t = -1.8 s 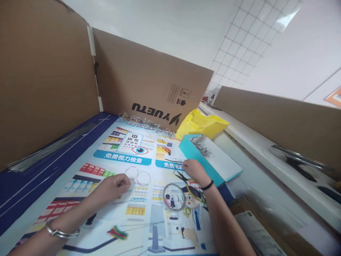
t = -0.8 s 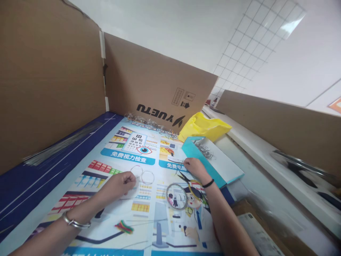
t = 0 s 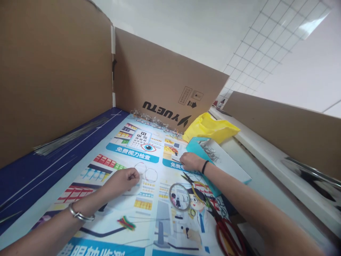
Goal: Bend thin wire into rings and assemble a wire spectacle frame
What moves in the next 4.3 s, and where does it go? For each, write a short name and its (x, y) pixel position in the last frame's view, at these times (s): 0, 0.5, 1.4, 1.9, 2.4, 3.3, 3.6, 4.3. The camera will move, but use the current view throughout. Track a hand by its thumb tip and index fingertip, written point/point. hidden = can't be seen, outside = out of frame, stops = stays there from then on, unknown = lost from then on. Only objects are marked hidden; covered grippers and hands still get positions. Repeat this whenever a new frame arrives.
thin silver wire piece: (177, 160) (193, 149) (175, 160) (174, 161) (176, 161) (176, 160) (176, 159) (174, 169)
right hand: (180, 166)/(179, 163) (190, 151)/(190, 151) (177, 165)/(176, 164) (175, 161)/(175, 164) (179, 163)/(180, 164) (183, 156)/(177, 163) (183, 156)/(176, 159) (174, 168)/(176, 171)

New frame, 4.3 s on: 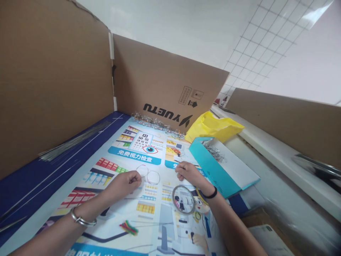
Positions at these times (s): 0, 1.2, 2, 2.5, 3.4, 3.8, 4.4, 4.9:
thin silver wire piece: (175, 171) (175, 173) (171, 178) (159, 195) (151, 195) stops
left hand: (139, 183)/(138, 186) (118, 182)/(120, 183) (131, 198)/(136, 201) (141, 193)/(142, 198) (147, 195)/(150, 196) (146, 199)/(150, 198) (149, 200)/(149, 199) (148, 200)/(148, 201)
right hand: (175, 169)/(177, 173) (175, 172)/(176, 174) (171, 176)/(172, 179) (159, 192)/(160, 194) (150, 200)/(147, 204) (149, 201)/(148, 208) (150, 202)/(149, 208) (151, 203)/(151, 210)

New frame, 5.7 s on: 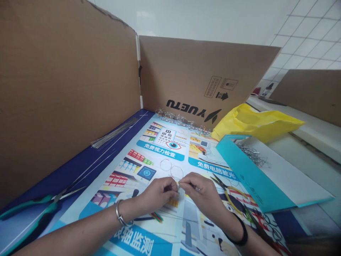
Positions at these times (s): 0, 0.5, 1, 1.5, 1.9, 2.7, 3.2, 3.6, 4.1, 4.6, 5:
thin silver wire piece: (178, 186) (190, 179) (201, 175) (198, 171) (196, 173) (224, 154) (215, 157) (190, 178) (170, 188) stops
left hand: (175, 194)/(175, 195) (175, 196)/(175, 196) (168, 186)/(170, 191) (172, 185)/(170, 187) (171, 188)/(170, 188) (191, 168)/(193, 172) (182, 159)/(183, 161) (144, 173)/(143, 177) (171, 196)/(170, 198) (159, 187)/(160, 191) (160, 188)/(160, 192)
right hand: (182, 184)/(181, 189) (204, 168)/(202, 173) (205, 162)/(207, 168) (201, 166)/(200, 168) (198, 170)/(198, 173) (230, 151)/(226, 153) (218, 154)/(217, 156) (192, 172)/(193, 176) (170, 188)/(173, 193) (181, 189)/(179, 194) (180, 192)/(181, 199)

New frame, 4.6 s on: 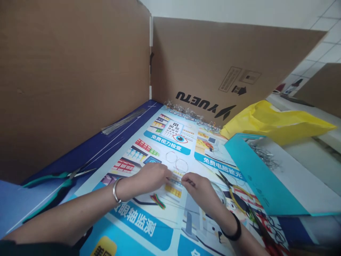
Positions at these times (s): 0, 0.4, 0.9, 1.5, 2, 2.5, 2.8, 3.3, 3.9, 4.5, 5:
thin silver wire piece: (177, 179) (176, 181) (177, 179) (169, 164) (167, 165) (167, 163) (166, 164) (157, 163) (161, 165) (156, 160) (160, 159)
left hand: (164, 177)/(164, 181) (164, 178)/(164, 181) (165, 177)/(164, 181) (158, 166)/(159, 170) (160, 164)/(162, 168) (166, 163)/(164, 164) (165, 162)/(164, 164) (149, 159)/(148, 162) (146, 156)/(146, 160) (144, 142)/(142, 144) (146, 143)/(144, 145)
right hand: (185, 182)/(182, 186) (184, 184)/(184, 191) (186, 182)/(184, 187) (175, 169)/(173, 174) (170, 167)/(168, 169) (166, 163)/(169, 166) (164, 164)/(167, 167) (158, 165)/(161, 163) (170, 174)/(171, 177) (174, 183)/(172, 187) (180, 185)/(178, 186)

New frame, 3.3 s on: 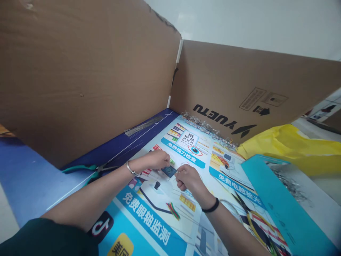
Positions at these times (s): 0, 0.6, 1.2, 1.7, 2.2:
thin silver wire piece: (174, 171) (178, 174) (174, 169) (179, 168) (194, 202)
left hand: (167, 166)/(166, 169) (164, 163)/(164, 166) (166, 149)/(163, 150) (169, 151)/(166, 152) (182, 210)/(178, 212)
right hand: (175, 174)/(178, 172) (187, 185)/(187, 188) (189, 195)/(187, 198) (197, 198)/(194, 198) (201, 203)/(197, 202)

